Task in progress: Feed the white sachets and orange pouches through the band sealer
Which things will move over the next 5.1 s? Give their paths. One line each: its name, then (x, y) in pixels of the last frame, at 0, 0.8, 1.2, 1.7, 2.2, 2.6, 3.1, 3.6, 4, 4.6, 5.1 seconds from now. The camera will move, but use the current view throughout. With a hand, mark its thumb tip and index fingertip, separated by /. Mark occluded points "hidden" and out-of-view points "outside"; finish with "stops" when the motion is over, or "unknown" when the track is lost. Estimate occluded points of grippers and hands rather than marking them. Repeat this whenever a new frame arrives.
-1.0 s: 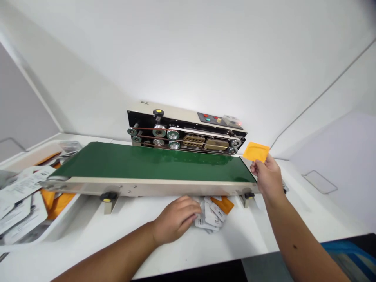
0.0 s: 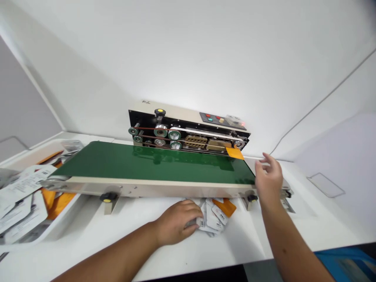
white sachet: hidden (200, 208) (202, 213) (205, 210) (204, 211) (235, 187) (243, 154) (226, 153) stops
left hand: (199, 229)/(205, 219) (200, 232)/(207, 219) (197, 215)/(199, 216) (196, 215)/(204, 213) (194, 214)/(199, 208) (194, 217)/(197, 215) (195, 219)/(200, 213) (198, 234)/(205, 217) (195, 227)/(204, 214) (194, 218)/(201, 215) (195, 213)/(202, 206)
right hand: (255, 164)/(260, 156) (207, 211)/(199, 206) (204, 233)/(200, 207) (209, 212)/(202, 206) (207, 218)/(202, 202) (242, 178)/(239, 176) (246, 159)/(249, 155) (245, 174)/(243, 167) (205, 234)/(202, 207) (212, 224)/(198, 213) (219, 216)/(213, 212)

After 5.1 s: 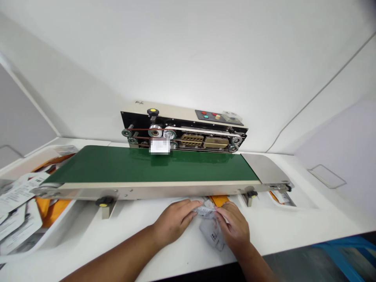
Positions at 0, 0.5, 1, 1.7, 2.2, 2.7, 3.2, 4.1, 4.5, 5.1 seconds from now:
white sachet: (206, 210) (203, 207) (248, 153) (60, 159) stops
white sachet: hidden hidden (224, 231) (224, 231) (220, 228) (224, 224) (203, 211) (256, 155) (241, 149) (215, 150)
left hand: (195, 213)/(201, 205) (196, 214)/(195, 213) (196, 220)/(202, 215) (198, 224)/(202, 221) (198, 223)/(203, 220) (202, 255)/(213, 228) (200, 220)/(196, 226) (201, 219)/(198, 208) (199, 218)/(198, 206) (197, 220)/(198, 220)
right hand: (219, 214)/(212, 210) (211, 208)/(208, 207) (251, 156)/(252, 155) (218, 241)/(214, 211) (220, 238)/(210, 220) (237, 233)/(226, 227) (211, 217)/(206, 209) (260, 162)/(258, 158) (245, 155)/(244, 153) (242, 186)/(239, 177)

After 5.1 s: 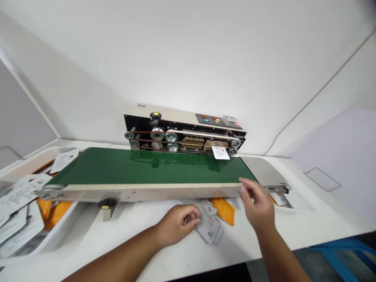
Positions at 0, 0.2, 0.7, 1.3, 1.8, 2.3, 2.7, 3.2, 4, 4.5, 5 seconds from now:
orange pouch: (225, 211) (225, 211) (226, 211) (222, 234) (203, 237) (256, 169) (235, 156) (248, 151) (54, 166) stops
white sachet: hidden hidden hidden hidden hidden (217, 230) (217, 230) (217, 230) (217, 230) (215, 226) (216, 221)
left hand: (198, 222)/(199, 222) (199, 222)/(198, 225) (199, 222)/(198, 225) (202, 235)/(206, 213) (202, 224)/(199, 220) (201, 230)/(203, 217) (201, 230)/(204, 218) (199, 232)/(204, 222) (198, 225)/(202, 222) (197, 223)/(200, 224) (196, 220)/(199, 223)
right hand: (242, 188)/(239, 179) (223, 224)/(218, 212) (222, 222)/(220, 203) (224, 222)/(219, 221) (210, 228)/(207, 224) (259, 168)/(258, 166) (242, 159)/(240, 154) (255, 154)/(256, 150) (239, 154)/(241, 149) (216, 236)/(216, 206) (217, 236)/(219, 205)

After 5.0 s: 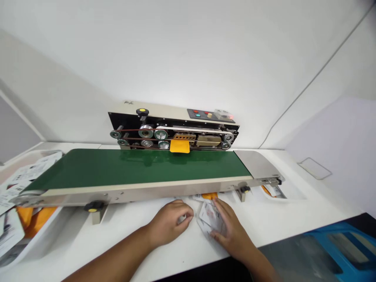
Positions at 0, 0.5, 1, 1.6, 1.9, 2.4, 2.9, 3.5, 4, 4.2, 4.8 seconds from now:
white sachet: (210, 217) (209, 221) (202, 233) (195, 231) (195, 229) (198, 222) (238, 148) (194, 147) stops
white sachet: hidden hidden hidden hidden hidden hidden (207, 216) (207, 216) (210, 214) (205, 218) (199, 220)
left hand: (189, 217)/(192, 220) (189, 219)/(193, 222) (194, 240)/(207, 238) (193, 226)/(192, 222) (193, 218)/(196, 210) (197, 223)/(192, 220) (191, 224)/(194, 218) (190, 223)/(194, 219) (189, 219)/(191, 219) (194, 238)/(202, 219) (193, 221)/(195, 211)
right hand: (212, 231)/(213, 201) (212, 231)/(209, 205) (202, 244)/(201, 207) (207, 226)/(204, 228) (212, 224)/(207, 223) (206, 219)/(200, 221) (242, 152)/(244, 146) (215, 212)/(212, 195) (214, 225)/(213, 200) (209, 234)/(209, 206) (206, 216)/(204, 213)

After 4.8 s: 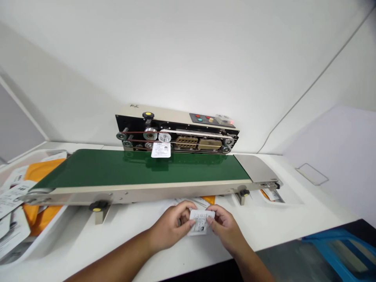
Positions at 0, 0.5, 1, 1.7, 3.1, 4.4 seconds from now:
white sachet: (201, 222) (202, 215) (228, 180) (224, 151) stops
orange pouch: (209, 200) (209, 200) (209, 200) (209, 200) (197, 232) (195, 226)
white sachet: hidden hidden hidden hidden (189, 219) (190, 206)
left hand: (195, 222)/(197, 213) (198, 214)/(192, 211) (200, 225)/(195, 220) (194, 222)/(193, 220) (193, 226)/(199, 216) (189, 215)/(189, 220)
right hand: (207, 218)/(205, 216) (217, 213)/(217, 206) (236, 180)/(234, 181) (243, 154)/(243, 152) (200, 243)/(189, 227) (201, 236)/(193, 220)

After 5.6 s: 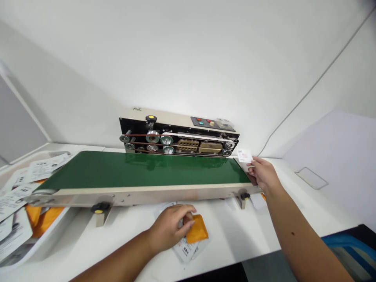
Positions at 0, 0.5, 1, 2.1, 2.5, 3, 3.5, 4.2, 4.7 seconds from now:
orange pouch: (197, 229) (197, 229) (197, 225) (228, 219) (246, 156) (220, 157) (202, 156) stops
white sachet: (245, 156) (97, 153) (97, 153) (97, 153) (97, 153) (97, 153) (97, 153) hidden hidden
white sachet: hidden hidden hidden (196, 233) (196, 233) (196, 233) (196, 233) (198, 220) (200, 223)
left hand: (189, 221)/(195, 214) (189, 219)/(194, 215) (191, 222)/(195, 221) (192, 221)/(196, 215) (192, 222)/(196, 219) (192, 224)/(197, 221) (192, 216)/(193, 221) (191, 236)/(201, 217) (192, 222)/(196, 217)
right hand: (248, 160)/(248, 158) (237, 178)/(234, 173) (196, 241)/(196, 208) (227, 207)/(223, 205) (250, 156)/(254, 157) (231, 159)/(233, 153) (190, 254)/(185, 216) (200, 220)/(198, 206) (203, 220)/(202, 219)

